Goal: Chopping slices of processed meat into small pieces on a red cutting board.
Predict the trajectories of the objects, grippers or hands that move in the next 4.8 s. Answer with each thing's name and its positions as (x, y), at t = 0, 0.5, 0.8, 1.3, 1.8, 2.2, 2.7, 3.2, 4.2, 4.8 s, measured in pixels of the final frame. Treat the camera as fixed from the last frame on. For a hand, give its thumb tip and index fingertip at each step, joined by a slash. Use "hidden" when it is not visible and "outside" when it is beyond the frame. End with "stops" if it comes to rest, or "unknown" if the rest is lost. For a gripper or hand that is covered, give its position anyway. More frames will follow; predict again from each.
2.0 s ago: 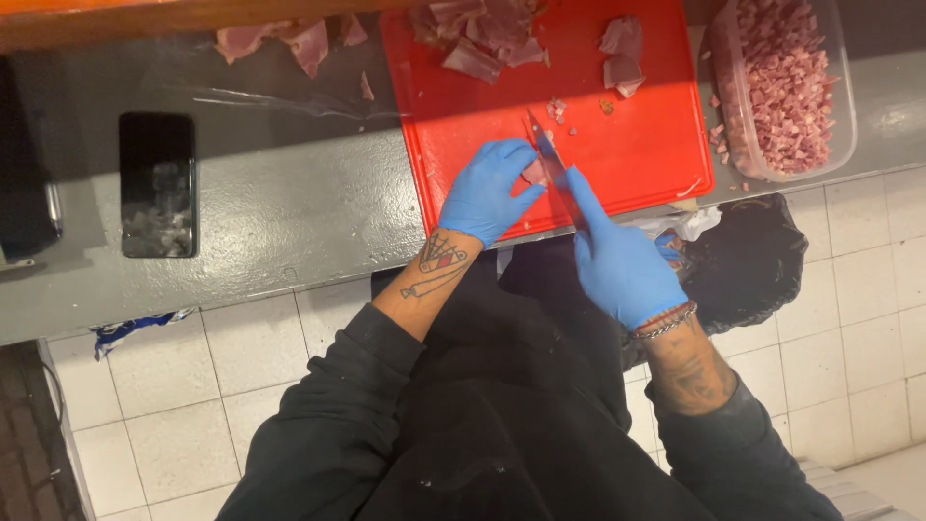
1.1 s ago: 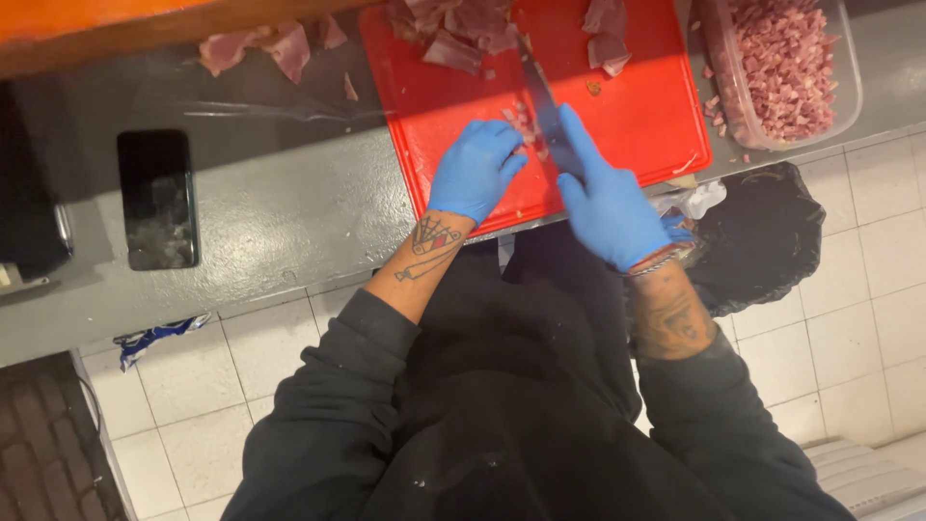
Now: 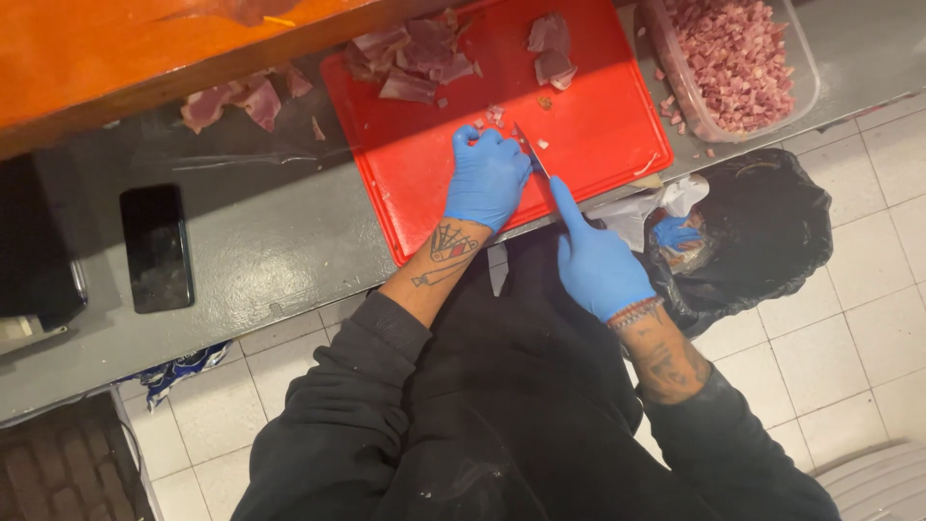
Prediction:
kitchen knife: (540, 169) (548, 177) (572, 162) (636, 158) (792, 130) (787, 150) (812, 72) (803, 70) (819, 128) (803, 176)
left hand: (529, 166)/(520, 165) (500, 120)/(505, 98) (525, 161)/(517, 111) (502, 130)/(482, 131) outside/(633, 19) (741, 46)/(756, 28) (711, 29)/outside (718, 17)/outside (746, 62)/(754, 1) (471, 179)/(459, 131)
right hand: (564, 233)/(556, 176) (566, 239)/(561, 183) (588, 218)/(589, 162) (642, 218)/(646, 164) (774, 203)/(791, 140) (803, 226)/(799, 171) (836, 142)/(827, 92) (803, 146)/(802, 97) (831, 174)/(831, 137) (803, 225)/(809, 204)

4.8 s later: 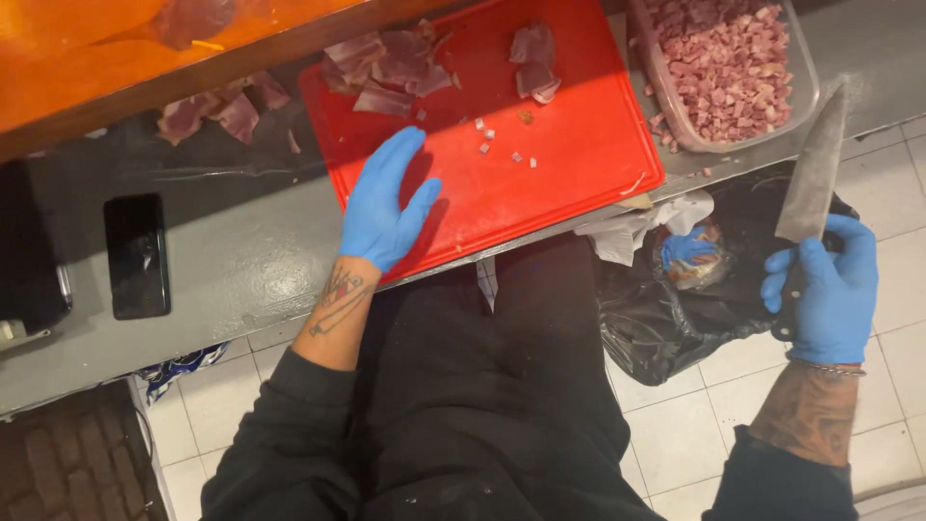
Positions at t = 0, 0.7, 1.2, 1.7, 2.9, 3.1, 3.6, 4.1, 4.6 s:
kitchen knife: (809, 188) (490, 178) (640, 150) (752, 128) (447, 192) (462, 195) (447, 200) (441, 186) (433, 192)
pink ham slice: (531, 43) (531, 43) (531, 43) hidden (446, 195) (447, 196) (458, 202) (455, 198) (449, 205)
left hand: (439, 187)/(427, 139) (449, 95)/(482, 79) (600, 53)/(655, 32) (526, 17)/outside (444, 205)/(440, 192) (441, 194)/(438, 194) (446, 200)/(440, 208) (451, 195)/(440, 207) (441, 199)/(437, 209)
right hand: (807, 243)/(815, 219) (507, 234)/(508, 199) (626, 216)/(649, 162) (734, 217)/(747, 163) (475, 253)/(473, 199) (483, 254)/(479, 195) (476, 264)/(468, 206) (470, 253)/(464, 195) (467, 256)/(457, 197)

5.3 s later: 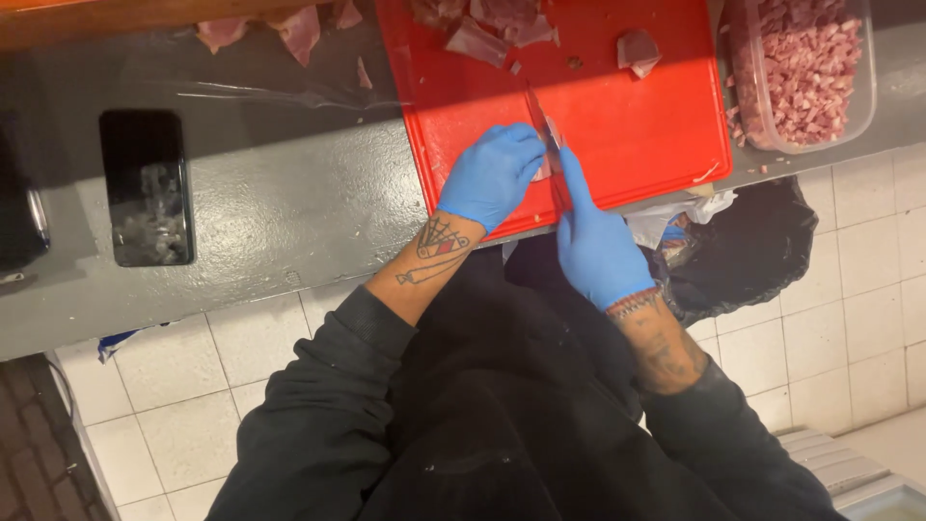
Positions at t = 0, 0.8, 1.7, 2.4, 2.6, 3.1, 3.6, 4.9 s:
kitchen knife: (551, 149) (552, 141) (539, 118) (549, 136) (595, 122) (630, 167) (644, 194) (600, 193)
left hand: (536, 163)/(529, 169) (534, 156)/(531, 162) (527, 157)/(525, 159) (520, 181)/(522, 171) (504, 178)/(542, 149) (531, 139)/(518, 86) (566, 185)/(538, 93) (526, 96)/(536, 60)
right hand: (566, 219)/(566, 157) (570, 213)/(570, 148) (555, 187)/(553, 116) (561, 202)/(561, 127) (613, 199)/(615, 116) (630, 231)/(641, 160) (647, 254)/(655, 191) (605, 262)/(609, 196)

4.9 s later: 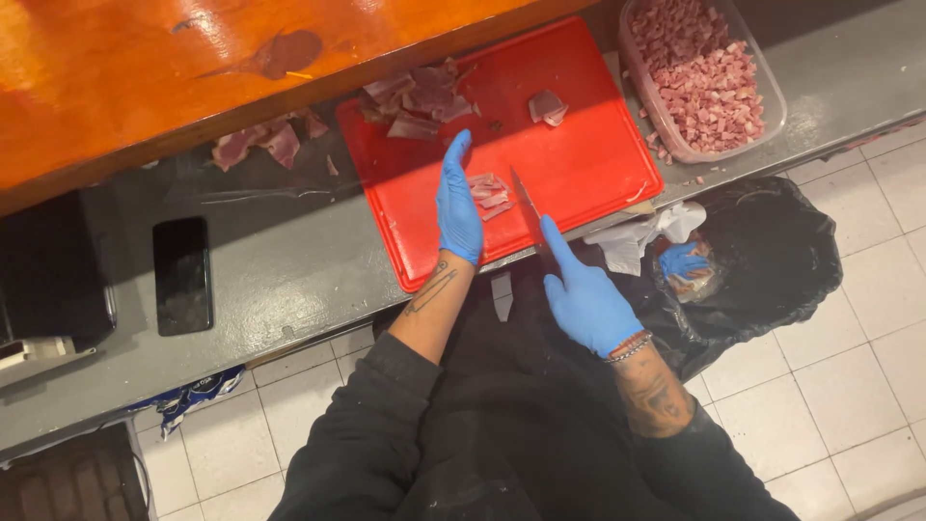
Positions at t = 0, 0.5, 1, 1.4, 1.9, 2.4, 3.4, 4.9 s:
kitchen knife: (534, 224) (547, 217) (554, 208) (561, 211) (520, 217) (502, 206) (492, 197) (482, 199)
left hand: (451, 163)/(466, 135) (505, 226)/(489, 167) (484, 178)/(501, 172) (480, 178)/(475, 176) (498, 234)/(490, 184) (501, 224)/(494, 201) (496, 225)/(488, 202) (485, 224)/(473, 206)
right hand: (551, 282)/(546, 225) (562, 267)/(556, 217) (574, 259)/(567, 217) (578, 267)/(574, 223) (546, 268)/(538, 219) (535, 256)/(522, 207) (519, 250)/(507, 202) (505, 251)/(495, 197)

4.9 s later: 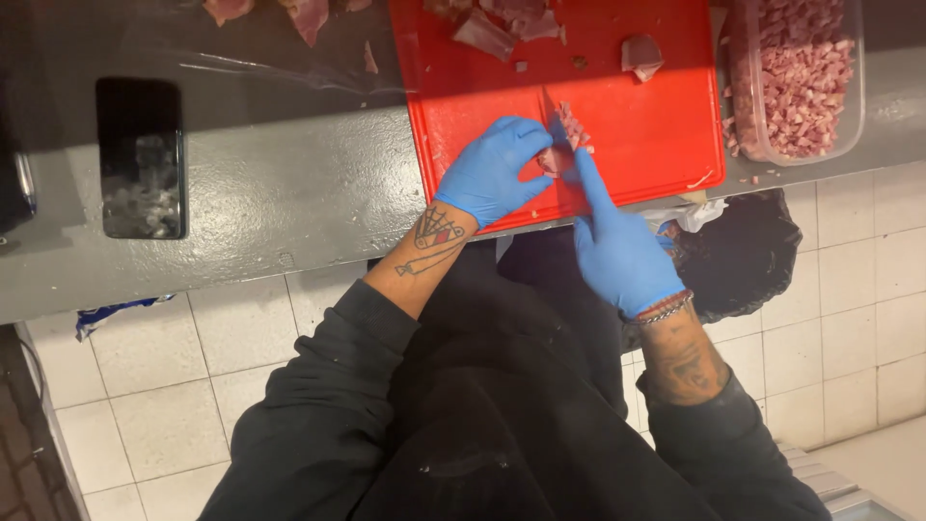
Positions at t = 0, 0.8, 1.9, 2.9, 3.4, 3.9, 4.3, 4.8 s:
kitchen knife: (566, 153) (648, 124) (801, 245) (805, 196) (780, 236) (769, 271) (765, 266) (734, 259)
left hand: (549, 180)/(542, 155) (560, 153)/(552, 134) (710, 86)/(682, 99) (823, 106)/(849, 56) (574, 157)/(585, 149) (769, 134)/(799, 124) (638, 48)/(650, 7) (490, 23)/outside
right hand: (579, 223)/(580, 154) (632, 196)/(651, 113) (807, 272)/(803, 239) (779, 272)/(799, 218) (764, 288)/(785, 248) (755, 325)/(769, 286) (748, 320)/(759, 283) (719, 313)/(731, 274)

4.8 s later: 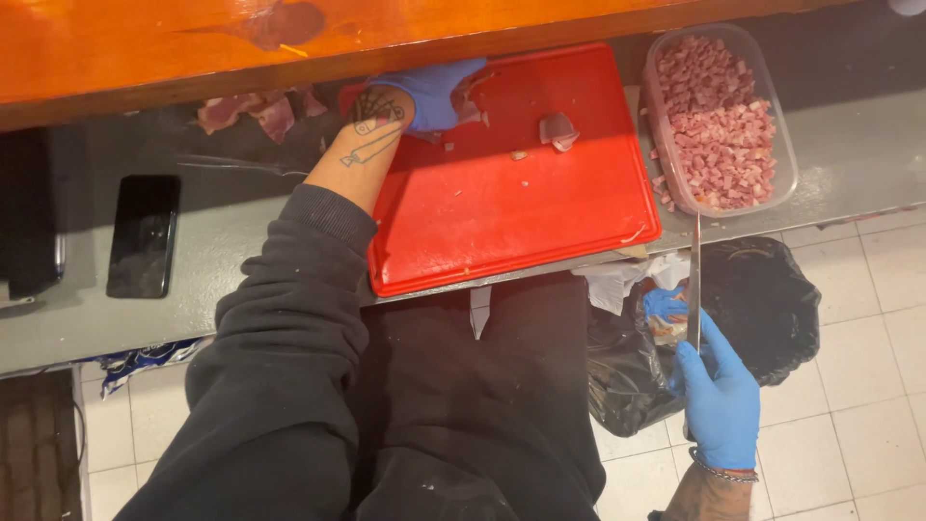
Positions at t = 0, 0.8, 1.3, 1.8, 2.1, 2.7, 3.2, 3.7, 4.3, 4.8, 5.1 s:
kitchen knife: (694, 297) (684, 287) (679, 287) (677, 287) (612, 264) (460, 215) (442, 186) (441, 194) (447, 197) (449, 214) (441, 194)
pink ham slice: hidden hidden (518, 81) (481, 161) (460, 206) (459, 217) (466, 223) (451, 191) (450, 191) (445, 190) (450, 203)
left hand: (445, 112)/(466, 78) (473, 103)/(476, 116) (477, 106)/(484, 93) (516, 132)/(524, 104) (462, 218)/(457, 178) (455, 211)/(449, 211) (462, 221)/(454, 218) (459, 221)/(454, 217) (459, 224)/(450, 220) (450, 225)/(443, 223) (450, 228)/(443, 226)
right hand: (685, 353)/(697, 312) (675, 353)/(690, 313) (672, 351)/(686, 312) (668, 354)/(681, 309) (611, 333)/(618, 284) (495, 264)/(472, 212) (468, 241)/(459, 190) (472, 253)/(459, 201) (480, 256)/(465, 205) (481, 265)/(459, 210) (463, 246)/(448, 191)

